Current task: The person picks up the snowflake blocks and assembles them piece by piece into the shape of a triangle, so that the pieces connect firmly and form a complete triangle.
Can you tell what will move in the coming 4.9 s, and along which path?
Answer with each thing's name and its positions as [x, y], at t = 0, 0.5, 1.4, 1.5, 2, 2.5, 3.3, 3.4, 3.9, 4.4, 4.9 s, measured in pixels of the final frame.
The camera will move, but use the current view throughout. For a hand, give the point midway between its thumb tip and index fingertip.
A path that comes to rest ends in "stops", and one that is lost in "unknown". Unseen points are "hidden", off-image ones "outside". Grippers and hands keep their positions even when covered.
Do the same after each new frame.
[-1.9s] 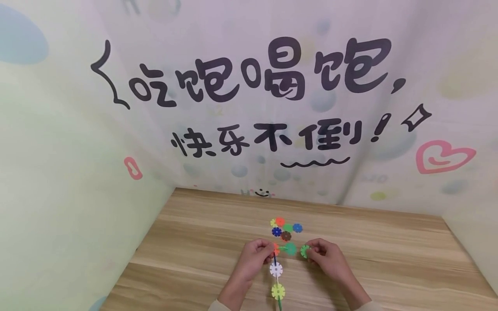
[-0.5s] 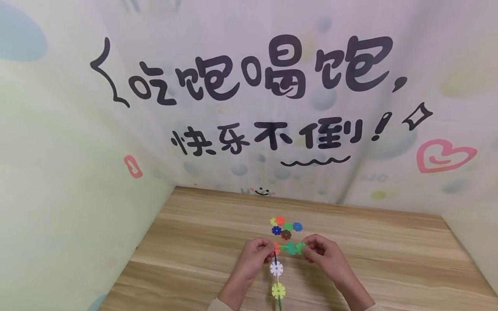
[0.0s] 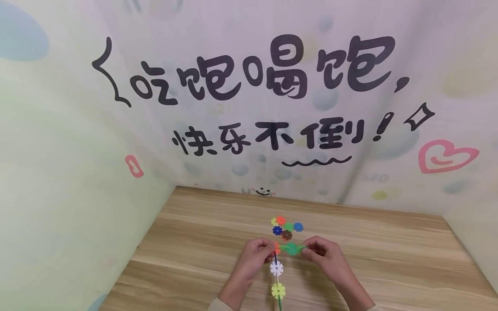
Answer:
multicolored snowflake block assembly: [277, 269] [276, 267] [271, 264] stops
green snowflake block: [300, 247] [298, 246] [292, 239] stops
light blue snowflake block: [299, 227] [299, 227] [299, 227] [299, 227] [299, 227] [298, 225] [299, 230] [300, 232] [303, 241] [304, 237] [301, 236]
left hand: [275, 245] [273, 245] [268, 242] stops
right hand: [300, 248] [299, 244] [296, 238] [299, 234] [303, 228] [300, 224] [298, 231] [298, 233] [305, 237] [304, 232] [301, 232]

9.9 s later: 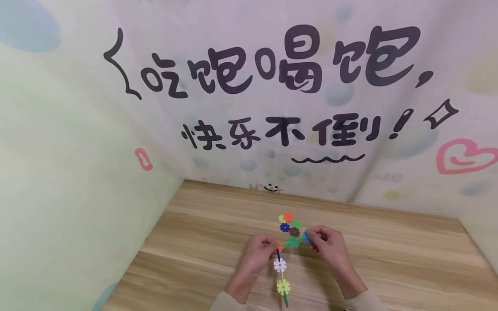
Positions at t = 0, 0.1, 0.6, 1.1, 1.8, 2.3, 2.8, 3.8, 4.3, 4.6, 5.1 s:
multicolored snowflake block assembly: [280, 265] [279, 264] [284, 259] [284, 252] [284, 247] [297, 261] [302, 278] [290, 291] [293, 304] stops
green snowflake block: [300, 239] [300, 239] [298, 231] [288, 221] [263, 223] [274, 235] [274, 254] [266, 265] [271, 271] stops
light blue snowflake block: [307, 236] [306, 236] [304, 227] [293, 215] [262, 215] [272, 227] [271, 244] [263, 255] [271, 260] [272, 261] [274, 263]
brown snowflake block: [294, 232] [294, 232] [294, 232] [294, 232] [294, 232] [294, 232] [294, 232] [294, 232] [294, 232] [295, 231] [303, 235]
left hand: [278, 244] [278, 243] [277, 238] [272, 236] [268, 249] [279, 263] [263, 244] [263, 250] [269, 255] [270, 255] [272, 258]
right hand: [306, 232] [306, 231] [308, 226] [314, 237] [310, 256] [312, 264] [318, 277] [327, 260] [299, 229] [292, 231] [301, 238]

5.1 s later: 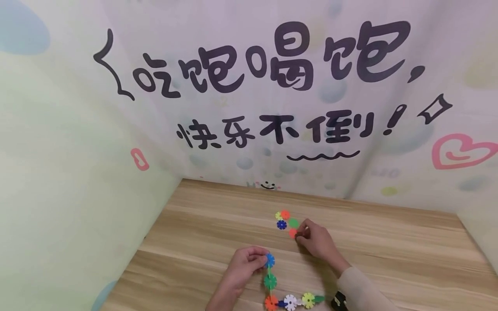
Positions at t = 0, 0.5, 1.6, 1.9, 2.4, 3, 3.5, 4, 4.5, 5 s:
brown snowflake block: [300, 232] [296, 246] [283, 259] [283, 261] [283, 260] [281, 259] stops
right hand: [297, 235] [292, 247] [285, 260] [285, 262] [284, 262] [293, 247] [297, 229] [292, 232] [293, 233] [298, 235]

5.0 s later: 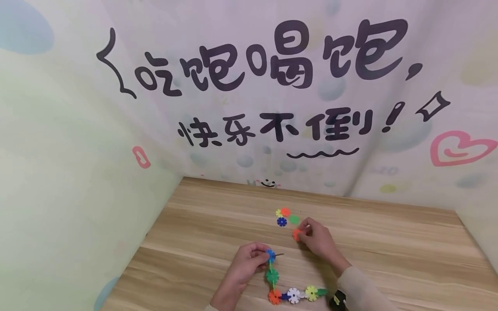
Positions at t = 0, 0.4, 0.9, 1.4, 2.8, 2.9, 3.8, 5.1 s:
multicolored snowflake block assembly: [293, 295] [295, 293] [295, 295] [297, 296] [304, 293] [302, 292] stops
orange snowflake block: [296, 234] [297, 245] [289, 251] [287, 253] stops
right hand: [298, 232] [297, 241] [289, 246] [287, 247] [285, 249] [285, 248] [298, 216] [292, 221]

